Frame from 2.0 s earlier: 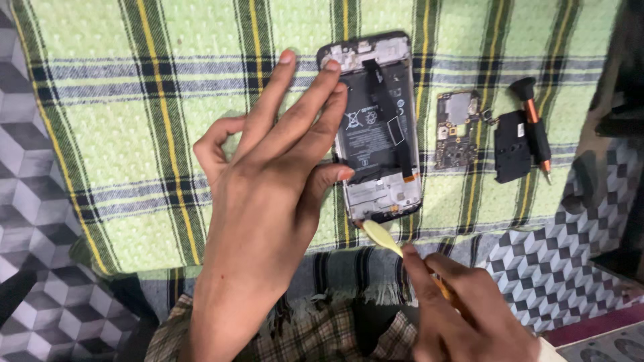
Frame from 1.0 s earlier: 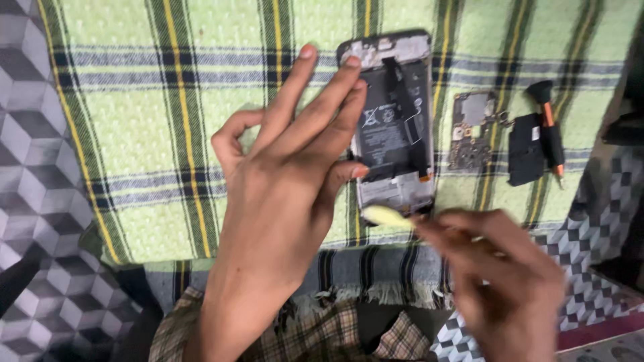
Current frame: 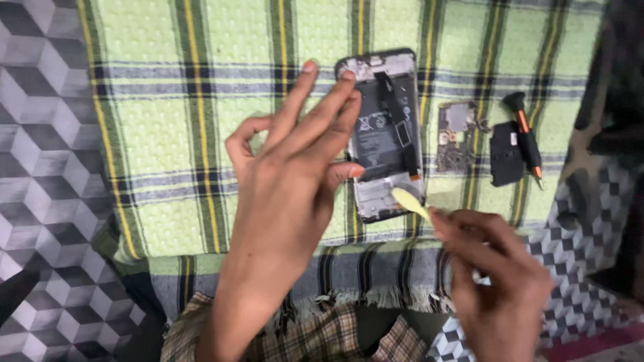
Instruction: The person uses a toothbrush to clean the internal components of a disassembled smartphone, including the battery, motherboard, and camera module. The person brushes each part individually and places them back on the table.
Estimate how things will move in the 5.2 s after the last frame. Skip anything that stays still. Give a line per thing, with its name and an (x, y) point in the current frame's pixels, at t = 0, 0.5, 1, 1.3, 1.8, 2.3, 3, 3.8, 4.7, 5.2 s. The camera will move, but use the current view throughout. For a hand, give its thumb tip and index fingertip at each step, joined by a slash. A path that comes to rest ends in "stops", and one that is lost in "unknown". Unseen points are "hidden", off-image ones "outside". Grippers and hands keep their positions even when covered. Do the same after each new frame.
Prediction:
yellow toothbrush: (423, 212) (400, 227) (375, 228) (455, 201) (450, 208) (434, 218) (566, 233) (543, 234) (449, 262) (433, 277)
opened smartphone with battery: (382, 136) (382, 136) (382, 136) (382, 136) (382, 136) (382, 136) (342, 131) stops
small camera module: (484, 126) (484, 126) (484, 126) (484, 126) (484, 126) (484, 126) (484, 126) hidden (404, 249) (408, 258)
left hand: (347, 163)/(358, 105) (355, 164)/(356, 104) (355, 167)/(353, 105) (355, 166)/(355, 104) (355, 164)/(357, 101) (317, 174)/(379, 95) (388, 194)/(394, 122) (465, 145)/(517, 128) (388, 244)/(395, 198) (411, 260)/(403, 236)
right hand: (449, 247)/(433, 220) (436, 247)/(418, 227) (422, 247)/(393, 231) (500, 227)/(471, 205) (460, 232)/(461, 206) (445, 249)/(449, 225) (529, 240)/(538, 223) (515, 244)/(524, 221) (445, 271)/(449, 246) (434, 281)/(430, 263)

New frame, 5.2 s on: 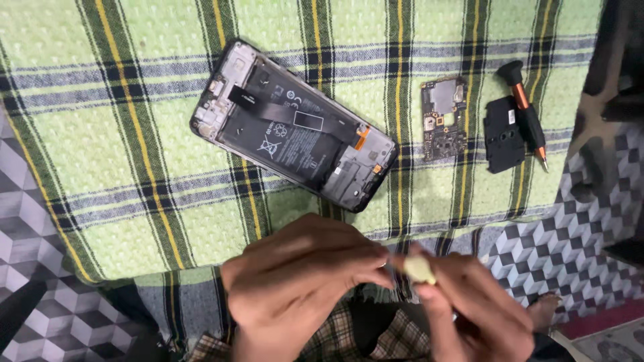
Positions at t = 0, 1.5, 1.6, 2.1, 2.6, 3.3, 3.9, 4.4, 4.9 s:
yellow toothbrush: (427, 276) (428, 318) (433, 318) (428, 273) (441, 256) (433, 299) (450, 294) (446, 291) (447, 285)
small camera module: (386, 264) hidden hidden (393, 245) (388, 236) (388, 265) (391, 278) (395, 279) (392, 272)
left hand: (390, 266)/(378, 241) (406, 319)/(384, 278) (412, 317)/(390, 281) (372, 244)/(380, 226) (378, 238)/(368, 204) (383, 273)/(381, 249) (384, 284)/(379, 265) (385, 283)/(384, 261) (385, 280)/(382, 259)
right hand: (427, 280)/(424, 260) (431, 312)/(428, 289) (424, 313)/(425, 291) (422, 271)/(425, 253) (437, 265)/(443, 248) (423, 291)/(423, 273) (445, 294)/(444, 277) (449, 293)/(450, 268) (444, 296)/(434, 262)

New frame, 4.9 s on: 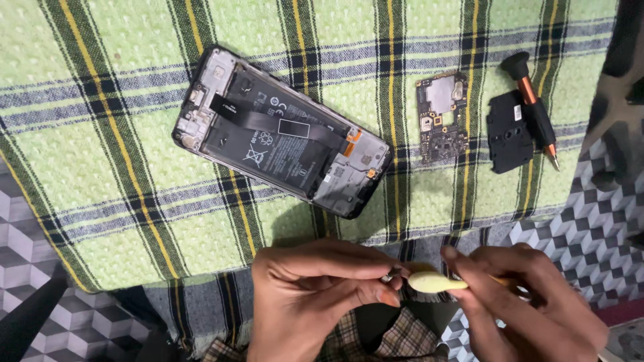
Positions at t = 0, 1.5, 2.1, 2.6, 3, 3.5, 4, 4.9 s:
yellow toothbrush: (453, 285) (460, 309) (419, 249) (387, 224) (429, 207) (401, 221) (388, 242) (416, 233)
phone motherboard: (443, 118) (395, 268) (395, 242) (386, 203) (379, 203) (396, 194) (395, 200) (384, 194)
small camera module: (390, 276) (434, 49) stops
left hand: (385, 283)/(381, 261) (374, 337)/(404, 167) (371, 279)/(394, 205) (369, 220)/(383, 167) (370, 218)/(384, 179) (383, 227)/(405, 198) (378, 245)/(394, 161) (339, 195)/(383, 156)
right hand: (450, 295)/(439, 260) (457, 329)/(460, 291) (401, 295)/(406, 275) (416, 254)/(424, 232) (434, 255)/(442, 235) (408, 249)/(415, 236) (410, 258)/(409, 244) (433, 265)/(428, 254)

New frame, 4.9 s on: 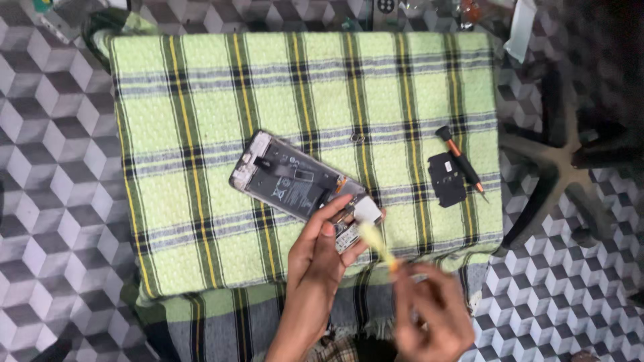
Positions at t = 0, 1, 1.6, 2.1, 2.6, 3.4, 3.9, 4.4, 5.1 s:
yellow toothbrush: (387, 257) (381, 263) (386, 263) (394, 256) (412, 281) (360, 298) (405, 252) (399, 237) (392, 219)
phone motherboard: (353, 219) (352, 226) (353, 228) (354, 226) (352, 256) (344, 269) (374, 236) (367, 203) (353, 200)
left hand: (327, 224)/(353, 200) (353, 233)/(360, 207) (355, 234)/(363, 209) (353, 231)/(360, 207) (329, 262)/(358, 226) (281, 230)/(361, 201) (325, 189)/(395, 180) (370, 224)/(380, 182) (356, 216)/(358, 178)
right hand: (405, 281)/(398, 271) (393, 274)/(398, 261) (395, 274)/(390, 272) (402, 267)/(404, 266) (420, 305)/(422, 292) (376, 315)/(376, 301) (415, 271)/(419, 259) (409, 254)/(416, 239) (404, 248)/(402, 232)

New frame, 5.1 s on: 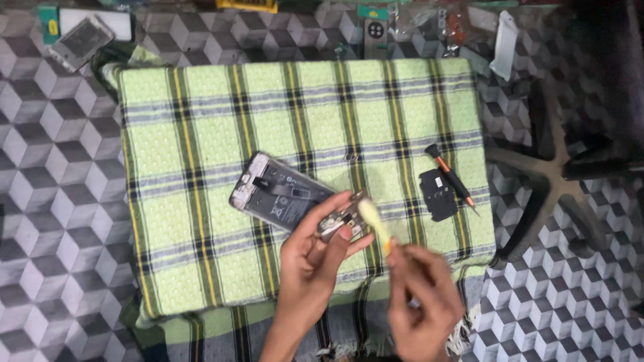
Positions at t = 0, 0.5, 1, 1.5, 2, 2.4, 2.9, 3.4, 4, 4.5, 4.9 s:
yellow toothbrush: (382, 235) (387, 247) (384, 255) (395, 239) (389, 253) (379, 243) (373, 254) (356, 258) (354, 253) (359, 240) (368, 267)
phone motherboard: (344, 218) (347, 223) (352, 221) (349, 216) (350, 217) (350, 218) (352, 219) (361, 213) stops
left hand: (347, 233)/(348, 198) (348, 231)/(355, 197) (348, 230)/(350, 194) (352, 229)/(357, 195) (348, 231)/(353, 199) (349, 233)/(353, 199) (353, 236)/(362, 203) (296, 209)/(358, 198) (294, 205)/(356, 195) (297, 208)/(351, 194) (330, 214)/(357, 198)
right hand: (395, 264)/(391, 247) (401, 267)/(403, 248) (393, 276)/(395, 256) (406, 277)/(402, 260) (401, 273)/(399, 258) (391, 273)/(391, 254) (383, 282)/(385, 262) (377, 287)/(373, 269) (374, 274)/(370, 254) (375, 274)/(370, 257) (385, 291)/(380, 272)

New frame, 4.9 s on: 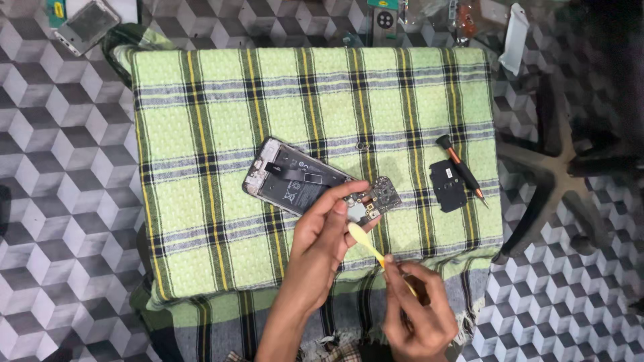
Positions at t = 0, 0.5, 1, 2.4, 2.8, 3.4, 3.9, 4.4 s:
yellow toothbrush: (377, 255) (394, 242) (410, 233) (403, 232) (404, 247) (387, 246) (382, 235) (398, 236)
phone motherboard: (370, 201) (371, 202) (369, 204) (359, 215) (359, 214) (364, 216) (361, 207) (360, 203)
left hand: (343, 200)/(370, 185) (344, 202)/(368, 186) (345, 202)/(369, 186) (381, 224)/(373, 193) (371, 220)/(376, 194) (374, 222)/(385, 192) (366, 224)/(377, 189) (364, 221)/(374, 181)
right hand: (394, 279)/(390, 260) (409, 270)/(404, 260) (418, 261)/(423, 241) (413, 261)/(416, 240) (414, 264)/(415, 243) (403, 258)/(405, 243) (395, 269)/(392, 247) (406, 267)/(406, 256)

